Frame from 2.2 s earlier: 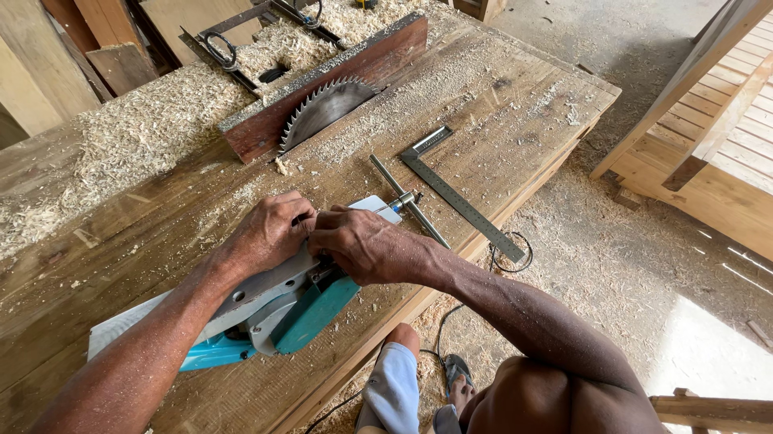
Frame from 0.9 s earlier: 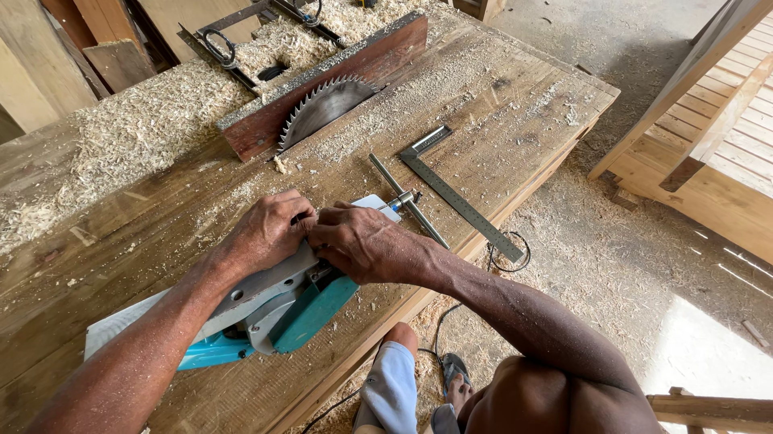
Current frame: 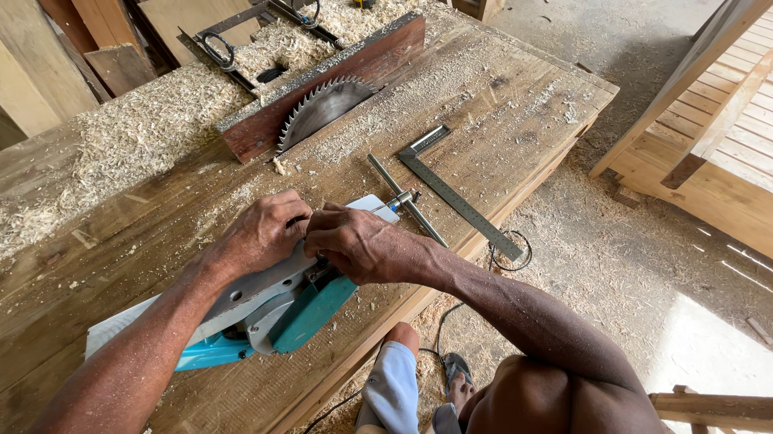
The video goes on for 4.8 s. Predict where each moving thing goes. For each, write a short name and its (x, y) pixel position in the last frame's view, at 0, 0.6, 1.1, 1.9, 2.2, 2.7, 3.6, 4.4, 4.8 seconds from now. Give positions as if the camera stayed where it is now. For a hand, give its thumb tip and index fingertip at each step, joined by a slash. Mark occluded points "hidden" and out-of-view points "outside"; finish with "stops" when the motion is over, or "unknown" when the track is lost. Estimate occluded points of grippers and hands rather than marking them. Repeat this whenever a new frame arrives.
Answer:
left hand: (316, 224)/(308, 225) (312, 230)/(314, 225) (308, 227)/(306, 230) (314, 228)/(310, 230) (318, 231)/(312, 230) (315, 228)/(314, 231) (299, 227)/(307, 227) stops
right hand: (317, 263)/(315, 257) (349, 197)/(347, 196) (365, 189)/(362, 190) (406, 168)/(399, 176) (435, 182)/(430, 188) (431, 188)/(431, 195) (309, 234)/(306, 223) (306, 226)/(301, 216) (307, 226)/(299, 216)

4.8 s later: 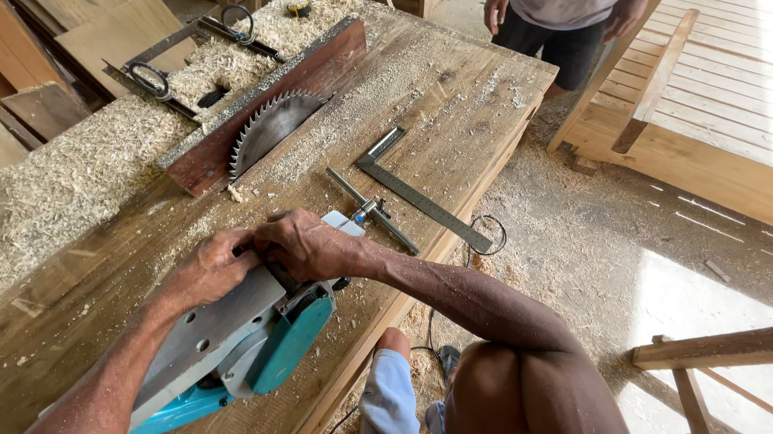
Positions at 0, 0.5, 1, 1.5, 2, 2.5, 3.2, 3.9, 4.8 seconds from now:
right hand: (261, 261)/(251, 252) (260, 257)/(251, 253) (262, 259)/(255, 252) (260, 258)/(261, 259) (258, 265)/(258, 260) (259, 261)/(255, 259) (262, 263)/(257, 256) (263, 264)/(254, 255) (271, 264)/(270, 259)

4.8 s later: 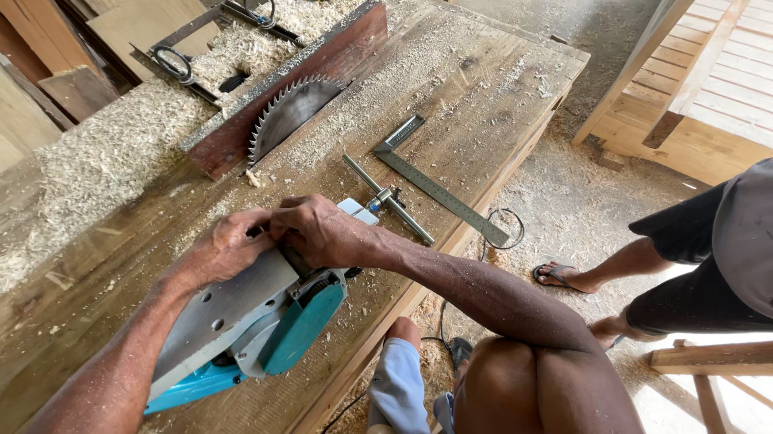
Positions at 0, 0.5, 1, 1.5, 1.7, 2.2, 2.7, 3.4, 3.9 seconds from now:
left hand: (275, 243)/(286, 226) (276, 243)/(281, 238) (285, 240)/(285, 237) (287, 243)/(281, 242) (288, 247)/(287, 244) (285, 248)/(285, 239) (287, 243)/(269, 248) (281, 225)/(278, 223) (288, 231)/(291, 238)
right hand: (283, 244)/(282, 239) (282, 240)/(279, 232) (306, 192)/(295, 203) (415, 146)/(416, 144) (414, 137)/(415, 138) (312, 237)/(313, 234) (302, 271)/(299, 262) (293, 235)/(280, 214) (293, 226)/(287, 211)

